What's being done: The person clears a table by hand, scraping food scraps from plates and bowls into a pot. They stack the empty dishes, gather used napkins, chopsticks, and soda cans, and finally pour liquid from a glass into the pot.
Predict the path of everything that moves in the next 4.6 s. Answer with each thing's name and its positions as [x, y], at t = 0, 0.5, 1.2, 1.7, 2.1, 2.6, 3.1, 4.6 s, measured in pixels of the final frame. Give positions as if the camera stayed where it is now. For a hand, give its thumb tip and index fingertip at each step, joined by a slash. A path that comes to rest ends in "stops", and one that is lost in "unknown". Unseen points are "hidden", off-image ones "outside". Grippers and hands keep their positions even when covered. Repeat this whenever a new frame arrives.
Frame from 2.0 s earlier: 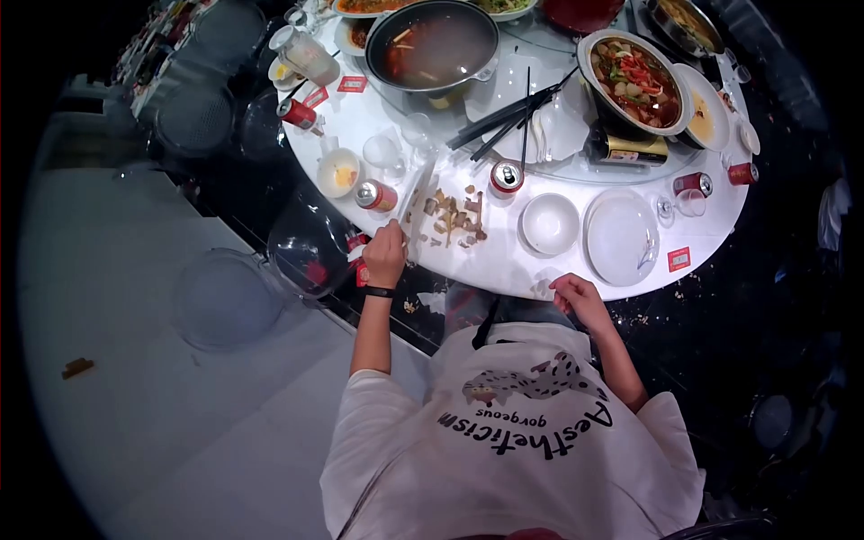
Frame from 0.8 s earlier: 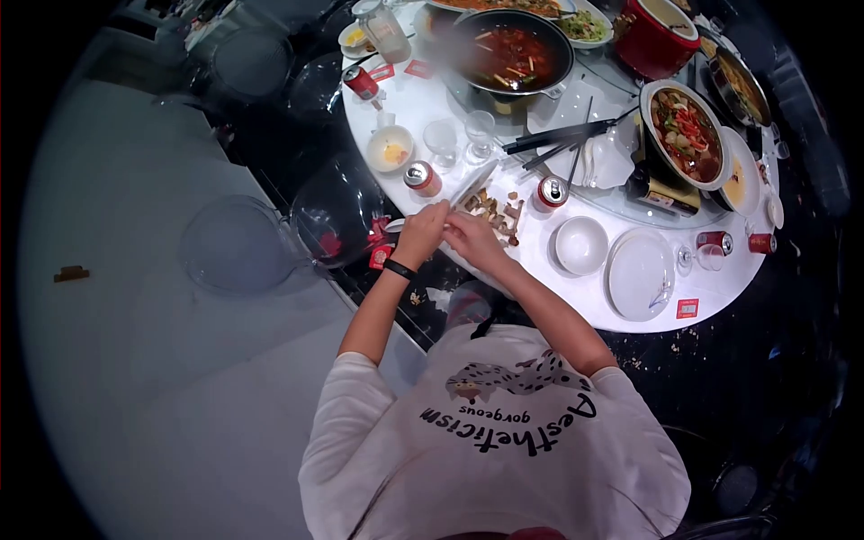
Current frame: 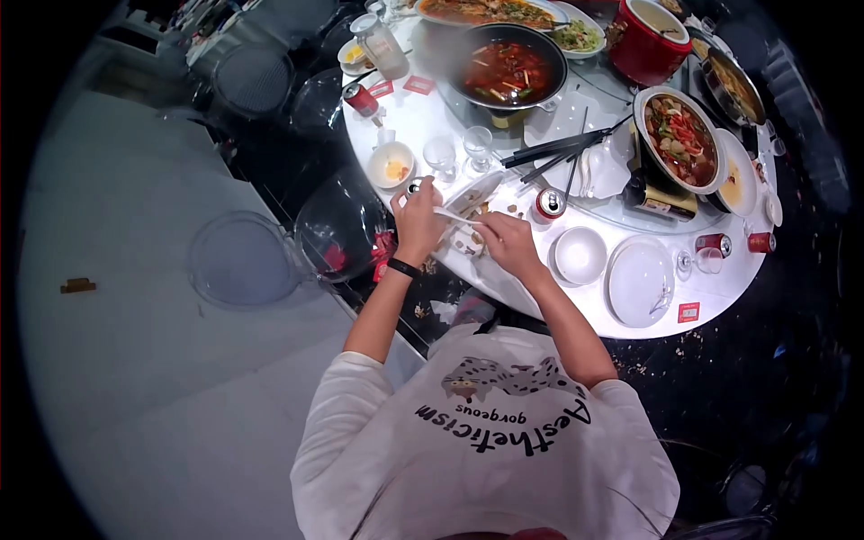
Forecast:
white dinner plate: [468, 200] [456, 202] [460, 193] [439, 189] [548, 234] [644, 282] stops
white ceramic spoon: [455, 217] [497, 218] [487, 222] [606, 175] hidden hidden hidden hidden
small white bowl with yellow and red scraps: [391, 166] [391, 166] [391, 166] [391, 166] [391, 166] [391, 166] [391, 166] [584, 257]
left hand: [443, 210]/[436, 185] [432, 211]/[432, 197] [436, 208]/[434, 198] [408, 221]/[402, 218] [508, 250]/[504, 235] [624, 296]/[622, 288] [496, 276]/[501, 285] [572, 263]/[568, 239]
right hand: [479, 229]/[481, 224] [516, 234]/[518, 232] [502, 257]/[497, 248] [620, 198]/[616, 197] [633, 234]/[620, 231] [651, 326]/[650, 322] [650, 310]/[641, 316] [628, 310]/[620, 312]

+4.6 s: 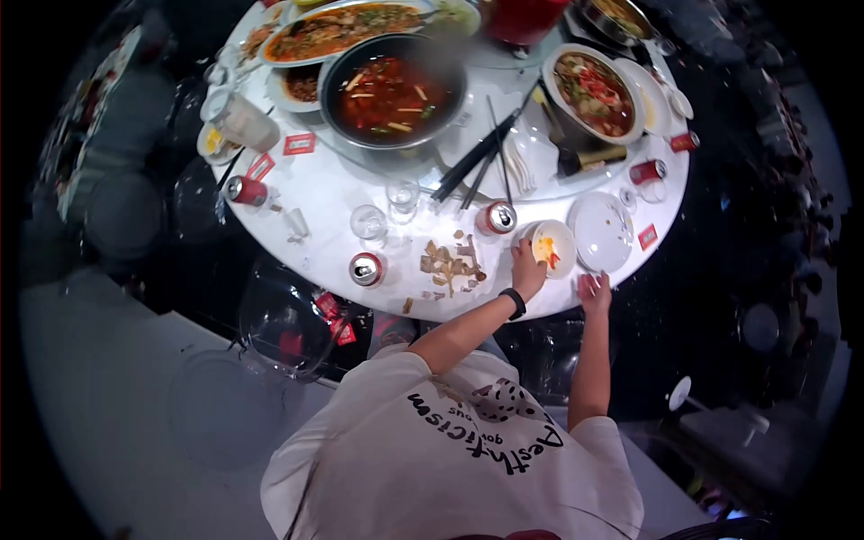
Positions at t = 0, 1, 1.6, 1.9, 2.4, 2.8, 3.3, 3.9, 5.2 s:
small white bowl of yellow soup: [213, 140] [213, 140] [212, 135] [203, 133] [201, 189] [309, 165] [361, 60] [372, 45] [546, 246]
white ceramic spoon: hidden [200, 150] [203, 139] [194, 137] [169, 200] [269, 170] [397, 76] [468, 87] hidden
left hand: [543, 262]/[528, 242] [280, 280]/[283, 277] [209, 150]/[213, 153] [198, 153]/[199, 151] [187, 214]/[198, 201] [292, 190]/[297, 174] [352, 83]/[332, 69] [361, 66]/[341, 59] [532, 233]/[521, 210]
right hand: [602, 270]/[593, 273] [597, 260]/[592, 255] [592, 318]/[587, 321] [588, 339]/[585, 335] [315, 237]/[320, 231] [314, 203]/[321, 229] [416, 104]/[420, 128] [480, 122]/[477, 141] [609, 239]/[600, 240]

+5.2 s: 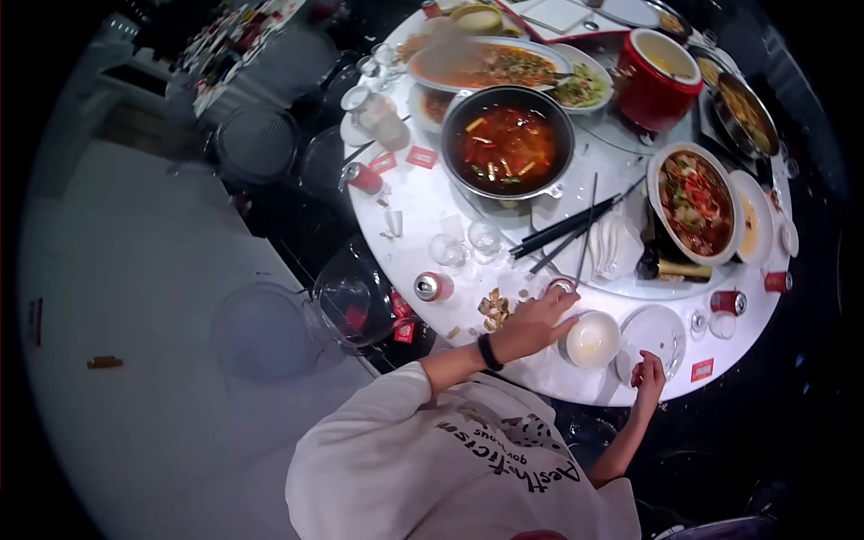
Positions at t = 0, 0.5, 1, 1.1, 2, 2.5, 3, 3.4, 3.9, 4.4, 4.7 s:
white plate with colorful scraps: [356, 130] [356, 130] [357, 115] [347, 117] [424, 248] [500, 307] [492, 306] [529, 346] [531, 372] [534, 363] [523, 358]
white paper napkin: [393, 223] [393, 223] [393, 223] [393, 223] [393, 223] [393, 223] [393, 223] [393, 223] [391, 225] [384, 194] [540, 300]
left hand: [566, 319]/[566, 295] [329, 151]/[331, 153] [344, 130]/[343, 127] [333, 132]/[333, 128] [389, 261]/[395, 245] [456, 298]/[463, 295] [409, 267]/[406, 251] [390, 304]/[389, 295] [379, 250]/[380, 233] [378, 214]/[376, 208] [497, 332]/[512, 330]
right hand: [649, 356]/[640, 354] [562, 283]/[554, 285] [468, 233]/[464, 236] [463, 232]/[461, 235] [534, 354]/[525, 349] [533, 370]/[549, 361] [520, 350]/[523, 334] [540, 387]/[542, 387] [538, 410]/[539, 410] [541, 399]/[541, 396] [530, 392]/[532, 389]

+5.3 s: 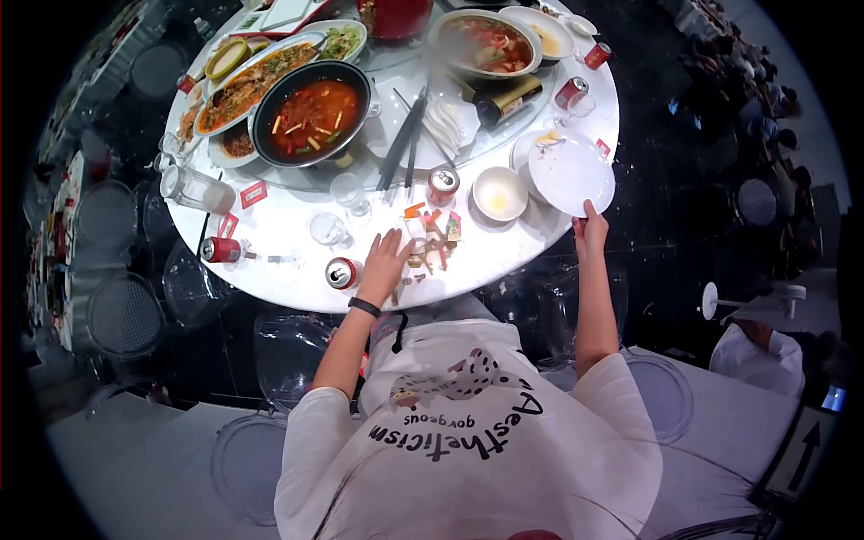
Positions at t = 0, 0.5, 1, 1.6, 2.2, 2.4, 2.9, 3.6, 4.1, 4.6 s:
white plate with colorful scraps: [571, 173] [548, 163] stops
pair of black chopsticks: [207, 229] [207, 229] [195, 237] [162, 239] [418, 90] [411, 93] [366, 90] hidden hidden hidden
clear glass tumbler: [328, 229] [328, 229] [328, 229] [328, 229] [328, 229] [328, 229] [335, 233] [251, 105] [243, 127] [325, 233]
clear drinking glass: [348, 192] [348, 192] [348, 192] [348, 192] [348, 192] [348, 192] [348, 192] [319, 91] [304, 104] [356, 205]
left hand: [399, 260]/[411, 243] [332, 291]/[332, 273] [188, 263]/[186, 258] [171, 257]/[171, 255] [179, 222]/[175, 214] [219, 236]/[218, 226] [326, 244]/[324, 208] [257, 113]/[265, 93] [236, 142]/[218, 117] [327, 243]/[308, 211]
right hand: [587, 200]/[582, 200] [559, 184]/[552, 200] [547, 175]/[539, 195] [261, 208]/[263, 195] [419, 122]/[436, 117] [416, 121]/[426, 106] [337, 204]/[335, 166] [306, 101]/[299, 92] [298, 115]/[281, 83] [341, 221]/[349, 182]

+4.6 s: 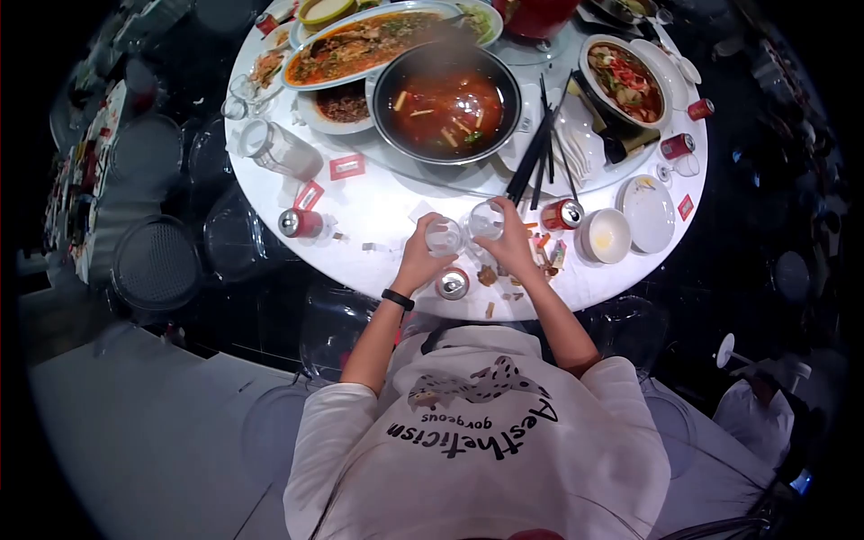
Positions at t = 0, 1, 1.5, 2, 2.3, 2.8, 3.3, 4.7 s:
red soda can: [452, 283] [441, 283] [317, 237] [348, 196] [447, 129] [467, 95] [456, 91] [473, 89]
red soda can: [562, 215] [582, 213] [381, 207] stops
red soda can: [300, 223] [300, 223] [300, 223] [300, 223] [300, 223] [300, 223] [296, 225] [313, 261]
left hand: [455, 256]/[438, 217] [455, 299]/[425, 269] [335, 250]/[300, 227] [337, 223]/[326, 171] [276, 202]/[258, 174] [283, 245]/[274, 220] [307, 239]/[284, 209] [331, 262]/[302, 250]
right hand: [477, 238]/[494, 200] [573, 221]/[606, 194] [380, 226]/[374, 191] [327, 226]/[341, 160] [429, 153]/[448, 100] [479, 92]/[456, 70] [462, 83]/[444, 64] [482, 96]/[478, 69]

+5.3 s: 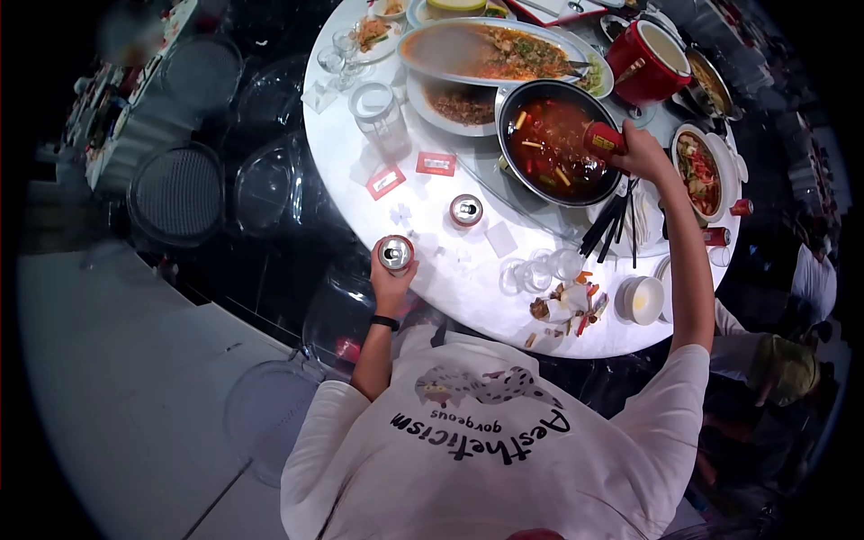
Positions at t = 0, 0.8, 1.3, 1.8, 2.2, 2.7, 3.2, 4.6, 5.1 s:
red soda can: [605, 140] [593, 163] [600, 160] [604, 164] [593, 156] [589, 147] [478, 219] [434, 196] [434, 196]
red soda can: [394, 255] [396, 199] [393, 194] [396, 200] [396, 206] [404, 207] [408, 202] [421, 235] [464, 277]
left hand: [417, 263]/[388, 241] [410, 213]/[392, 185] [406, 210]/[389, 177] [410, 217]/[396, 186] [409, 223]/[393, 190] [414, 225]/[397, 190] [417, 221]/[401, 187] [409, 261]/[411, 226] [435, 248]/[434, 218]
right hand: [614, 160]/[623, 136] [578, 149]/[603, 158] [581, 157]/[604, 152] [595, 171]/[607, 153] [589, 171]/[602, 157] [579, 164]/[605, 145] [463, 244]/[512, 193] [411, 265]/[447, 226] [447, 287]/[477, 262]

